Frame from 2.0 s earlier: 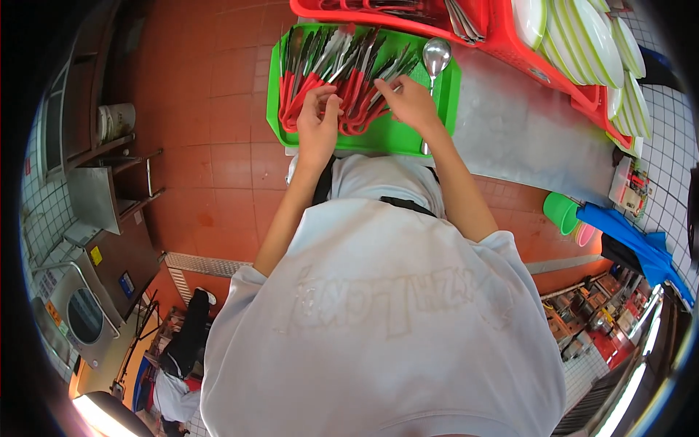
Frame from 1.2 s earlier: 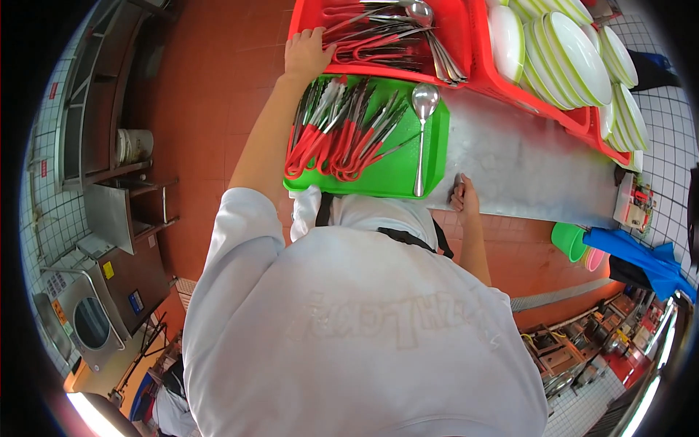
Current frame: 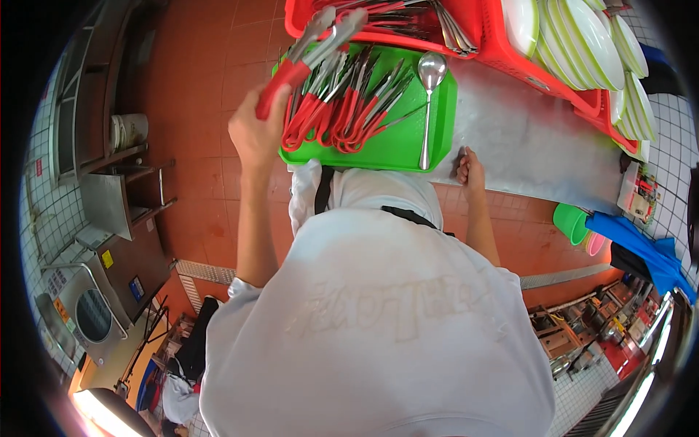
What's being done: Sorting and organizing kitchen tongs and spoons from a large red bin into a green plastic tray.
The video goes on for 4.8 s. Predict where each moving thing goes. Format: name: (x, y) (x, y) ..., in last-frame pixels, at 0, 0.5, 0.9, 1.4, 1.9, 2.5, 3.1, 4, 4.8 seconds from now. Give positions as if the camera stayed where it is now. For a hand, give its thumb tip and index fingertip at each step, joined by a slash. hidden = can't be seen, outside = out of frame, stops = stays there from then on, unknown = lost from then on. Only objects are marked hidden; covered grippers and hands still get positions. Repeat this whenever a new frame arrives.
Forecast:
red-handled steel tongs: (306, 60) (323, 116) (325, 108) (324, 104) (321, 99) (321, 99) (321, 99) hidden hidden
red-handled steel tongs: hidden hidden hidden hidden hidden hidden outside (337, 66) (338, 113)
left hand: (288, 88)/(271, 88) (323, 141)/(296, 134) (337, 140)/(311, 128) (344, 130)/(316, 114) (316, 56)/(301, 48) outside outside (312, 95)/(310, 94) (342, 135)/(333, 121)
right hand: (468, 147)/(466, 163) (468, 147)/(465, 162) (468, 148)/(464, 162) (468, 148)/(462, 162) (467, 148)/(459, 161) (466, 150)/(454, 162) (466, 147)/(450, 160) (448, 129)/(434, 139) (360, 122)/(365, 137)

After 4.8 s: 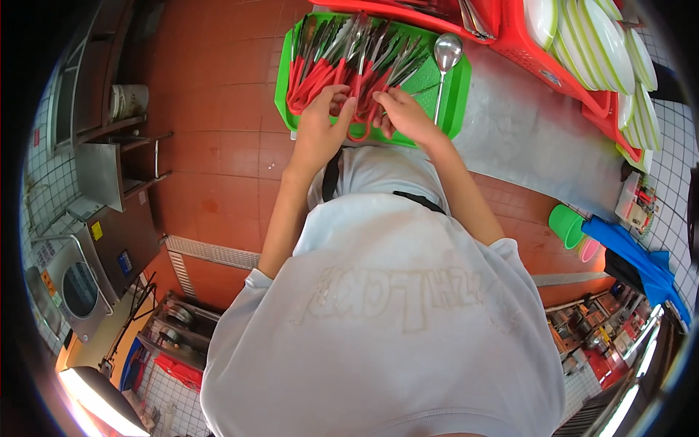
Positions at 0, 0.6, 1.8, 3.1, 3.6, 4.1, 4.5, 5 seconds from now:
large red-handled steel tongs: hidden hidden outside outside (416, 77) (385, 80) (356, 74) (324, 73)
left hand: (354, 102)/(346, 88) (353, 90)/(347, 78) outside outside (389, 110)/(382, 108) (378, 122)/(356, 89) (353, 115)/(328, 85) (319, 91)/(293, 87)
right hand: (373, 92)/(376, 108) (378, 84)/(385, 108) (443, 125)/(451, 143) (430, 135)/(428, 131) (422, 80)/(404, 90) (378, 95)/(372, 88) (375, 97)/(364, 98) (408, 88)/(394, 96)

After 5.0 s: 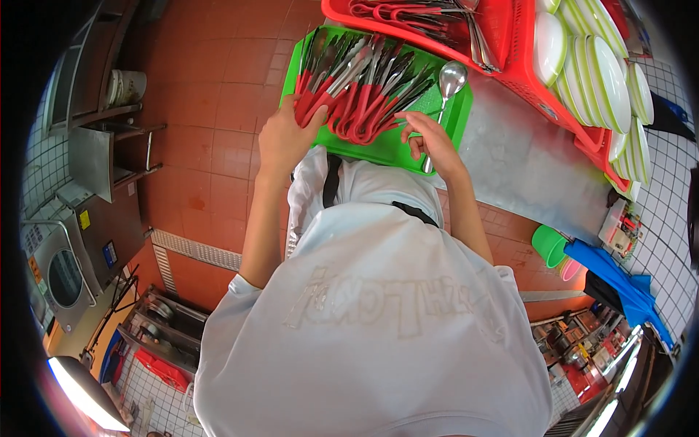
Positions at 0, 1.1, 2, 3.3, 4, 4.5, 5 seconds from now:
red-handled steel tongs: hidden hidden (402, 7) (429, 116) (417, 127) (395, 119) (397, 105)
left hand: (326, 110)/(299, 101) (313, 62)/(307, 53) (373, 5)/outside (380, 115)/(383, 105) (391, 167)/(390, 153) (346, 110)/(346, 111) (333, 84)/(332, 83)
right hand: (412, 115)/(397, 119) (457, 134)/(446, 140) (451, 141)/(443, 160) (432, 138)/(408, 125) (400, 141)/(407, 142) (375, 137)/(401, 140) (384, 115)/(394, 125)

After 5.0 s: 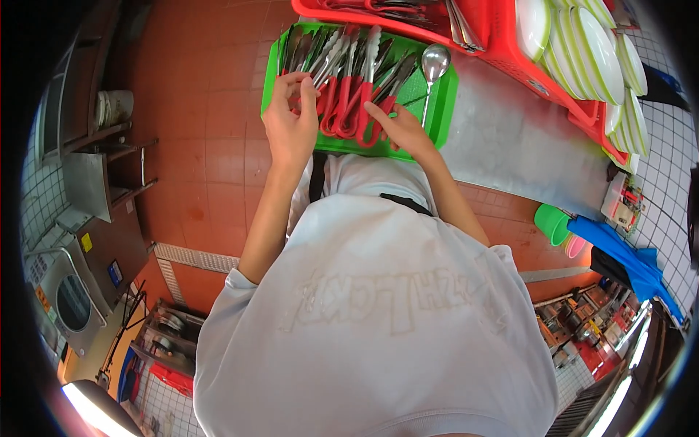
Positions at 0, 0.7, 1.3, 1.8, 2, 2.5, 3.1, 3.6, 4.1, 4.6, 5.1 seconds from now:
red-handled steel tongs: (378, 94) (394, 107) stops
plain steel tongs: hidden hidden hidden outside outside outside outside outside (317, 78) (316, 73) (329, 79)
left hand: (309, 80)/(309, 79) (305, 78)/(305, 75) (333, 8)/outside (356, 5)/outside (357, 5)/outside outside outside outside (287, 93)/(286, 92) (298, 102)/(284, 110) (330, 120)/(297, 114)
right hand: (366, 106)/(379, 114) (380, 127)/(391, 130) (428, 123)/(427, 138) (438, 129)/(440, 150) (438, 128)/(437, 150) (433, 129)/(427, 150) (435, 127)/(427, 146) (433, 126)/(422, 143) (432, 126)/(418, 140) (419, 126)/(408, 133) (419, 130)/(408, 131)

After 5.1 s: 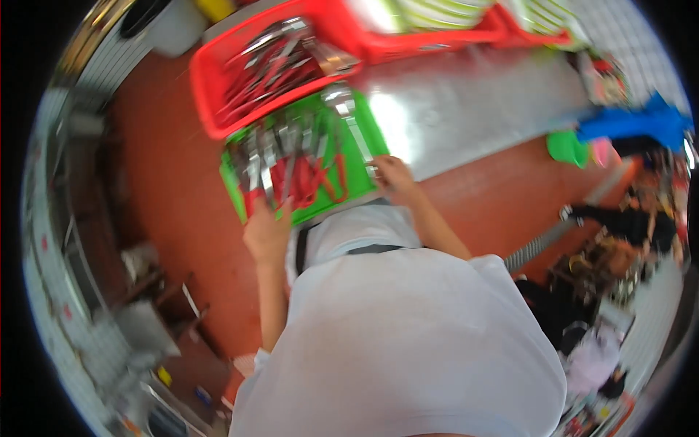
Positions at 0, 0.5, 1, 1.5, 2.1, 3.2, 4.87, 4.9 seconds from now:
red-handled steel tongs: hidden hidden hidden (258, 83) (259, 85) (241, 146) (350, 153) (348, 154)
left hand: (290, 200)/(267, 209) (287, 194)/(265, 208) (232, 127)/(222, 126) (251, 106)/(232, 96) (257, 105)/(241, 90) (236, 173)/(237, 170) (290, 181)/(252, 174) (290, 181)/(252, 174)
right hand: (374, 160)/(368, 165) (374, 151)/(370, 159) (377, 152)/(374, 162) (380, 151)/(374, 163) (380, 150)/(374, 161) (370, 147)/(366, 158) (336, 166)/(365, 157) (335, 166)/(364, 158)

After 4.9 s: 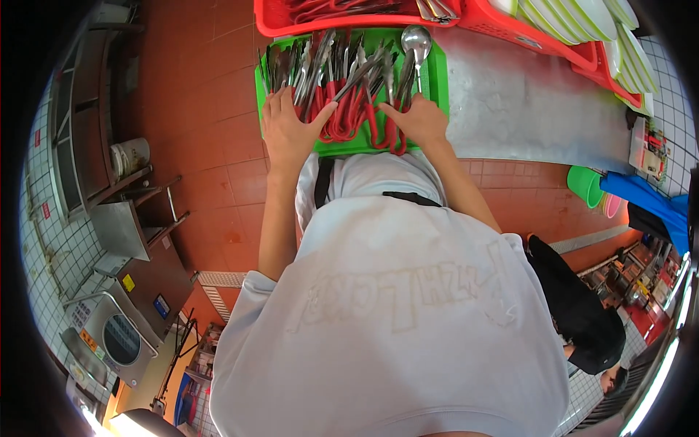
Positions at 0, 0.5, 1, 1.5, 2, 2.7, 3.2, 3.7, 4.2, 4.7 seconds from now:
red-handled steel tongs: hidden hidden outside outside outside outside (266, 92) (255, 108) (264, 100) (260, 103)
left hand: (332, 108)/(290, 87) (330, 108)/(290, 87) (307, 22)/(299, 11) (316, 9)/outside (321, 6)/outside outside/(228, 7) (243, 125)/(240, 122) (262, 135)/(249, 133) (284, 123)/(272, 126) (278, 133)/(266, 124)
right hand: (383, 108)/(414, 111) (388, 111)/(406, 103) (437, 113)/(438, 134) (442, 109)/(434, 132) stops

